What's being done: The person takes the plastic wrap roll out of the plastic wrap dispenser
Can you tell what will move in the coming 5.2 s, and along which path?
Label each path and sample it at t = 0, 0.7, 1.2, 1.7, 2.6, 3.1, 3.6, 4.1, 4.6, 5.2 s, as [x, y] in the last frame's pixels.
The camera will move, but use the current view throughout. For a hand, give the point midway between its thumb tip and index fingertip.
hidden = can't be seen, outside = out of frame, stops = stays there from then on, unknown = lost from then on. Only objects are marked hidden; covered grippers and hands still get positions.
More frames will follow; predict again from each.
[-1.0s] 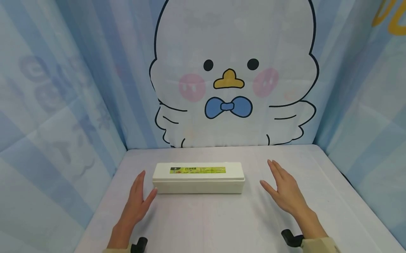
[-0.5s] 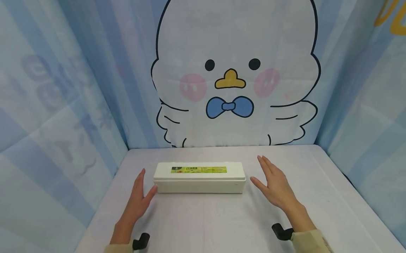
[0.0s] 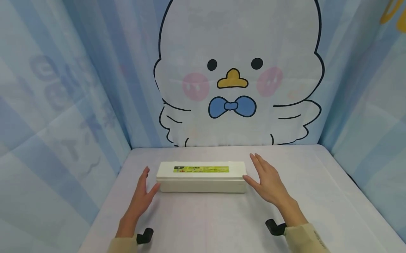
right hand: [248, 165] [239, 165] [231, 165] unknown

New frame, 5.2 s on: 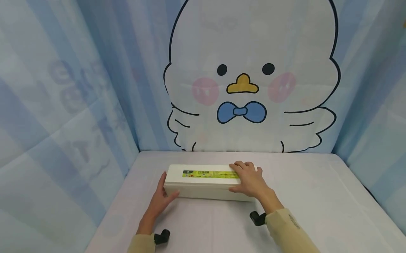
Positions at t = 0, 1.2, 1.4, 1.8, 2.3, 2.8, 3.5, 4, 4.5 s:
white dispenser lid with green label: [210, 175] [221, 173] [223, 173] [227, 173] [241, 175] [251, 177] [262, 180] [273, 182] [286, 183]
right hand: [231, 176] [243, 175] [245, 176] [249, 178] [262, 182] [272, 186] [281, 189] [292, 193] [304, 195]

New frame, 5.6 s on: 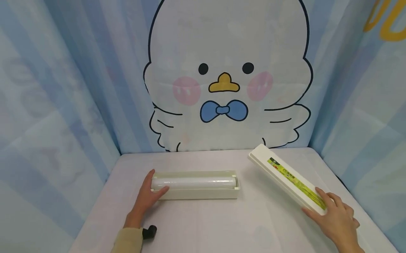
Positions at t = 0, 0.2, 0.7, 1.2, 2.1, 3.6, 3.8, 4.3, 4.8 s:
white dispenser lid with green label: [293, 181] [296, 183] [299, 186] [302, 188] stops
right hand: [310, 197] [311, 198] [311, 203] [312, 203] [309, 198] [238, 170] [235, 169] [226, 171] [222, 179]

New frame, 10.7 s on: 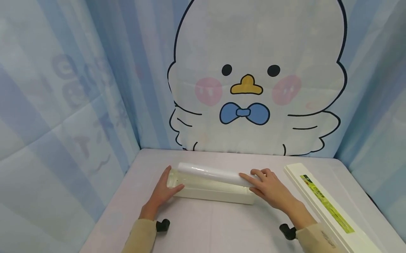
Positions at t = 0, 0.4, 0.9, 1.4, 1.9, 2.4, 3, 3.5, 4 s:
plastic wrap roll: [221, 175] [230, 175] [241, 177] [255, 181] [265, 180] [274, 183] [282, 188] [289, 190] [291, 192]
right hand: [246, 182] [255, 183] [264, 187] [277, 192] [287, 193] [292, 196] [297, 200] [304, 203] [306, 205]

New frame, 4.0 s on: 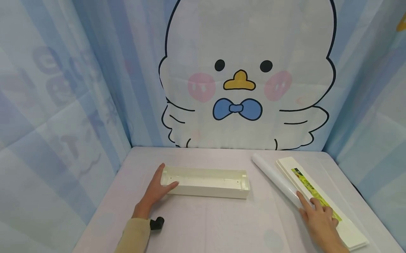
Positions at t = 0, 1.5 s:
right hand: [298, 198] [291, 207]

